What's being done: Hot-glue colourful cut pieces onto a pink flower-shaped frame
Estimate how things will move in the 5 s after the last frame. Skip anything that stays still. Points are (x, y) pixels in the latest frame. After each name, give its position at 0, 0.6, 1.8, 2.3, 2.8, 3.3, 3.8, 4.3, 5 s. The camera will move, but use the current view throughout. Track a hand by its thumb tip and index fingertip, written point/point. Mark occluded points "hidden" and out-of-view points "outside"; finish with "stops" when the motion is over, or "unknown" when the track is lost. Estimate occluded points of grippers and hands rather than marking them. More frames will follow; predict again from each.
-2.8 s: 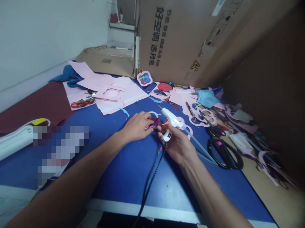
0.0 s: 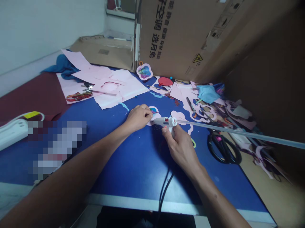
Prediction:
white hot glue gun: (168, 122) (169, 123) (170, 122) (169, 123) (174, 120) (187, 120) (188, 120) (189, 119) (191, 119)
left hand: (150, 115)/(151, 121) (150, 115)/(150, 122) (150, 115)/(151, 121) (150, 115)/(150, 121) (150, 115)/(152, 119) (151, 117)/(154, 118) (150, 119)/(155, 119) (153, 128)/(159, 120) (152, 129)/(161, 119)
right hand: (164, 127)/(164, 131) (165, 127)/(165, 131) (166, 127)/(167, 130) (165, 128)/(164, 131) (169, 125)/(169, 128) (182, 121)/(177, 128) (185, 120)/(179, 128) (186, 120)/(180, 129) (188, 119)/(181, 128)

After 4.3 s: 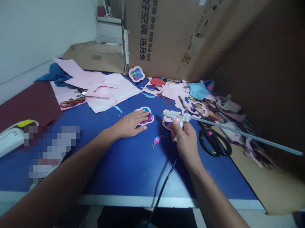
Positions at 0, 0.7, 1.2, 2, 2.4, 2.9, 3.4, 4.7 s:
left hand: (146, 128)/(152, 120) (145, 130)/(153, 119) (145, 126)/(149, 116) (145, 128)/(152, 119) (145, 119)/(148, 108) (149, 127)/(152, 117) (149, 129)/(152, 119) (145, 127)/(149, 116)

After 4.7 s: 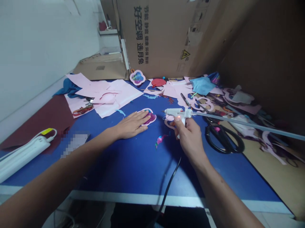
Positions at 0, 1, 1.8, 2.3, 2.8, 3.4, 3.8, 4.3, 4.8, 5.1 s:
white hot glue gun: (179, 113) (179, 114) (180, 114) (180, 114) (181, 114) (180, 114) (180, 114) (178, 114) (176, 115) (172, 113)
left hand: (148, 127)/(151, 117) (154, 125)/(154, 114) (154, 129)/(157, 117) (146, 125)/(148, 114) (149, 125)/(151, 117) (140, 118)/(148, 114) (138, 122)/(146, 120) (136, 120)/(146, 116) (143, 124)/(150, 122) (145, 123)/(151, 122)
right hand: (175, 115)/(173, 124) (176, 116)/(173, 124) (176, 115)/(174, 124) (176, 116)/(172, 124) (177, 115)/(173, 122) (176, 116)/(172, 123) (176, 115)/(172, 124) (174, 116)/(171, 124) (172, 117)/(170, 122) (170, 112)/(167, 116)

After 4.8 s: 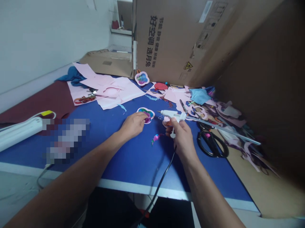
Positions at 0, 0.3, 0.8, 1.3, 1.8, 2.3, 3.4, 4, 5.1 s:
white hot glue gun: (174, 116) (172, 113) (170, 110) (176, 108) (175, 109) (172, 110) (163, 110) stops
left hand: (142, 121)/(149, 121) (144, 121)/(150, 121) (145, 119)/(149, 111) (146, 123)/(149, 114) (152, 129)/(152, 118) (148, 121)/(149, 111) (141, 125)/(146, 124) stops
right hand: (171, 116)/(168, 121) (169, 112)/(166, 115) (165, 110)/(165, 111) (170, 108)/(170, 112) (170, 108)/(167, 112) (167, 110)/(166, 112) (160, 111)/(159, 112) stops

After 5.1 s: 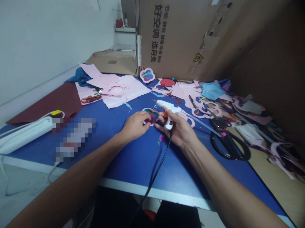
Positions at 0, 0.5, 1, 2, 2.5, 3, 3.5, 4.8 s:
white hot glue gun: (169, 108) (168, 107) (168, 107) (173, 121) (172, 119) (171, 119) (170, 120) (166, 122)
right hand: (166, 109)/(165, 110) (165, 110)/(164, 110) (163, 109)/(163, 109) (167, 123)/(168, 132) (166, 121)/(166, 129) (166, 122)/(168, 131) (166, 123)/(169, 132) (163, 125)/(164, 132)

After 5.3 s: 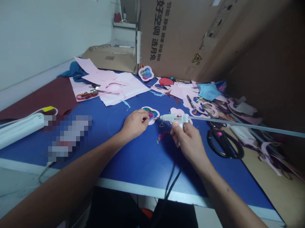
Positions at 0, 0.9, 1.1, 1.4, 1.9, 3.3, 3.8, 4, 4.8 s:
white hot glue gun: (178, 119) (185, 116) (186, 115) (187, 115) (186, 115) (189, 114) (190, 114) stops
pink flower frame with magenta and teal pieces: (150, 115) (148, 114) (147, 115) (147, 115) (148, 115) (146, 114) (147, 114) (146, 113) (143, 116)
left hand: (147, 119)/(150, 122) (148, 107)/(149, 101) (150, 112)/(150, 105) (152, 112)/(150, 104) (155, 115)/(150, 104) (154, 131)/(153, 118) (156, 125)/(157, 114) (155, 122)/(155, 111) (142, 112)/(144, 109)
right hand: (172, 120)/(173, 132) (181, 117)/(178, 129) (182, 116)/(179, 129) (183, 116)/(179, 128) (182, 116)/(179, 128) (185, 114)/(182, 126) (186, 113)/(182, 125) stops

